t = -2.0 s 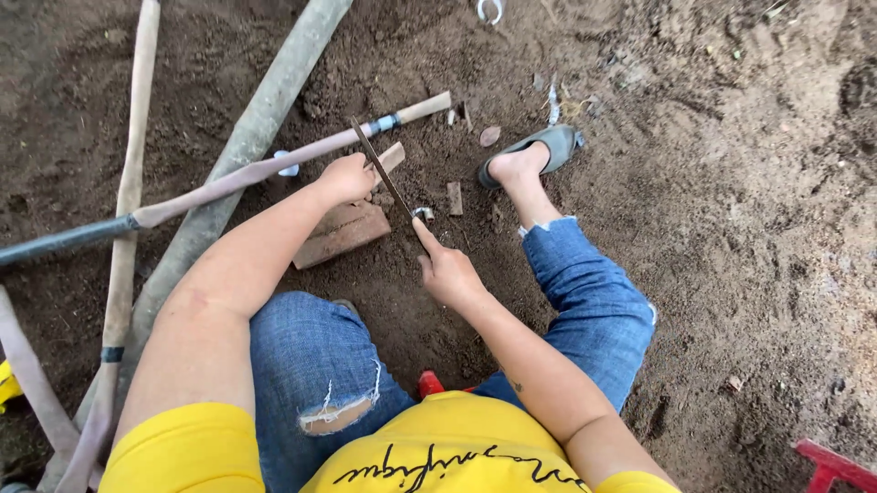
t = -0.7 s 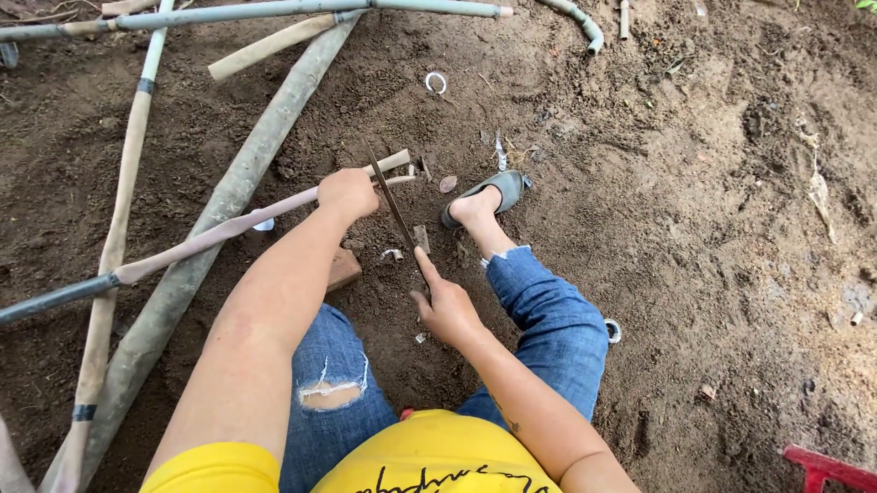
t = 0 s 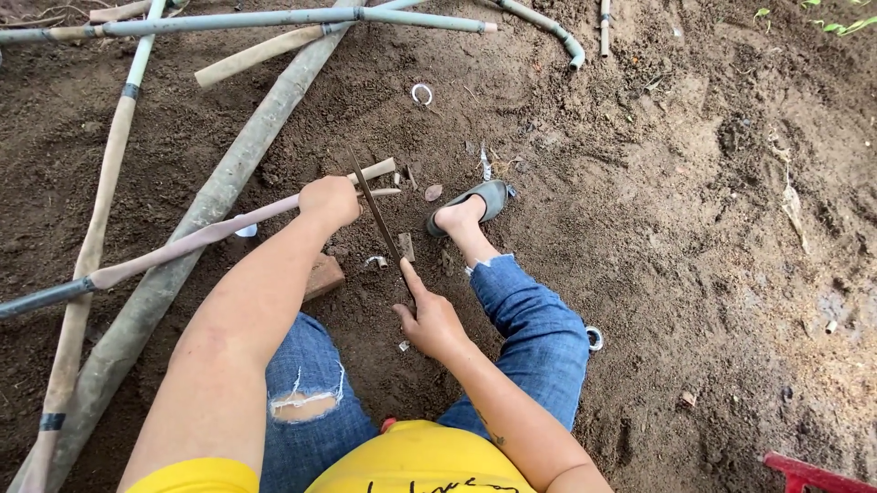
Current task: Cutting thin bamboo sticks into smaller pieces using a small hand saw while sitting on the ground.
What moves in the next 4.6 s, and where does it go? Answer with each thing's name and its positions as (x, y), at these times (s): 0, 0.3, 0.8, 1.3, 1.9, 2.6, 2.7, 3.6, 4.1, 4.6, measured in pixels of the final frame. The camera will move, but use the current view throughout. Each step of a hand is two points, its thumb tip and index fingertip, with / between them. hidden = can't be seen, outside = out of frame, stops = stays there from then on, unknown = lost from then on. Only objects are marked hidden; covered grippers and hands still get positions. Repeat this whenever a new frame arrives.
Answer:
small hand saw with black handle: (384, 230) (383, 232) (384, 233) (384, 233) (383, 233) (389, 228) (386, 229) (387, 230) (396, 223) (402, 218)
short flat bamboo stick: (367, 193) (367, 194) (366, 195) (366, 195) (364, 196) (375, 201) (372, 191) (371, 195) (387, 207) (396, 208)
left hand: (350, 202)/(341, 203) (349, 204)/(341, 205) (348, 206)/(340, 208) (349, 207)/(340, 209) (351, 207)/(338, 210) (360, 211)/(348, 212) (360, 207)/(346, 208) (366, 213)/(348, 216) (376, 219)/(361, 223) (383, 219)/(368, 225)
right hand: (402, 308)/(407, 259) (399, 311)/(405, 260) (398, 313)/(404, 262) (397, 314)/(403, 261) (397, 314)/(403, 262) (397, 310)/(407, 257) (398, 311)/(407, 258) (396, 309)/(407, 257) (399, 302)/(412, 249) (403, 295)/(418, 244)

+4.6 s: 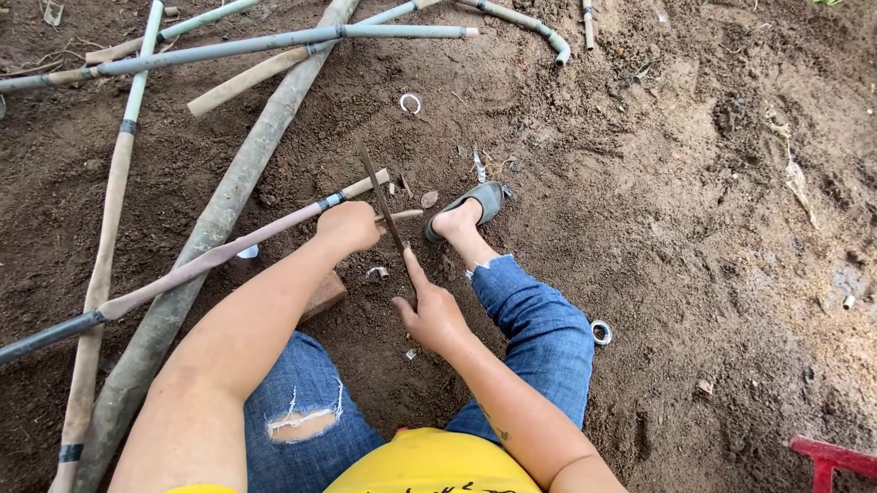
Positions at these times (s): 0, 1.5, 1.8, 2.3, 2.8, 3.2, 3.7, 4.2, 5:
small hand saw with black handle: (392, 227) (409, 186) (397, 193) (387, 204) (384, 211) (383, 215) (383, 220) (386, 218) (384, 227)
short flat bamboo stick: (388, 218) (374, 177) (377, 177) (379, 178) (374, 181) (369, 179) (365, 179) (380, 196) (368, 194)
left hand: (376, 230)/(363, 238) (361, 160)/(384, 197) (362, 163)/(383, 197) (358, 166)/(368, 206) (352, 171)/(358, 205) (351, 172)/(353, 203) (345, 174)/(342, 201) (362, 189)/(354, 212) (349, 191)/(352, 220)
right hand: (401, 303)/(411, 251) (411, 296)/(434, 245) (407, 300)/(426, 248) (407, 299)/(417, 250) (412, 296)/(412, 251) stops

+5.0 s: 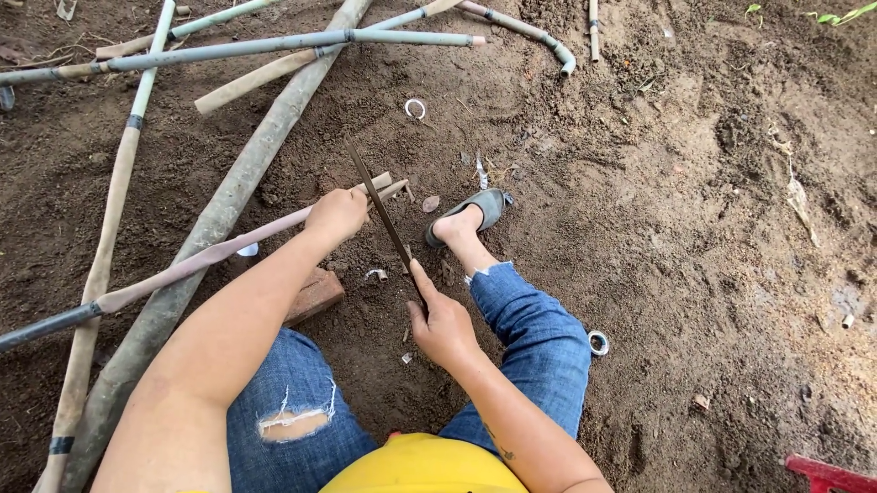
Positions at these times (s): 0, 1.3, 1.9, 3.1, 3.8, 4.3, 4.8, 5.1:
small hand saw with black handle: (391, 229) (383, 230) (388, 232) (415, 254) (394, 227) (406, 237) (405, 248) (406, 249)
short flat bamboo stick: (375, 196) (362, 189) (367, 188) (380, 190) (383, 190) (407, 222) (393, 201) (399, 212)
left hand: (357, 192)/(360, 221) (340, 175)/(344, 204) (345, 176)/(353, 209) (357, 179)/(367, 218) (362, 180)/(360, 213) (381, 203)/(383, 233) (371, 195)/(369, 222) (375, 200)/(372, 229)

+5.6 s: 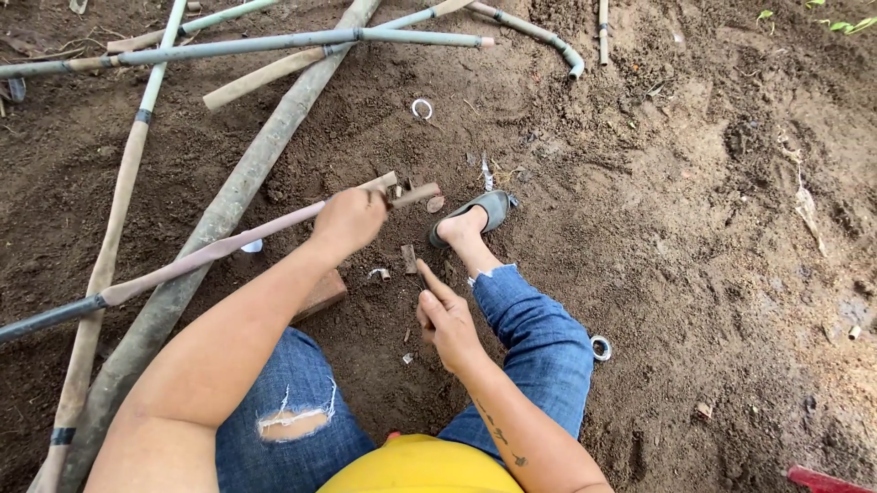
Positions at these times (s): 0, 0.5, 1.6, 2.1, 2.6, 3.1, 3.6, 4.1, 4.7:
short flat bamboo stick: (400, 200) (398, 208) (410, 224) (401, 210) (417, 227) (403, 211) (417, 229) (406, 212) (403, 211)
left hand: (378, 198)/(377, 227) (378, 204)/(373, 229) (388, 210)/(388, 239) (385, 207)/(381, 236) (394, 217)/(395, 247) (390, 208)/(390, 241) (395, 217)/(396, 245) (388, 208)/(385, 237) (389, 207)/(386, 238)

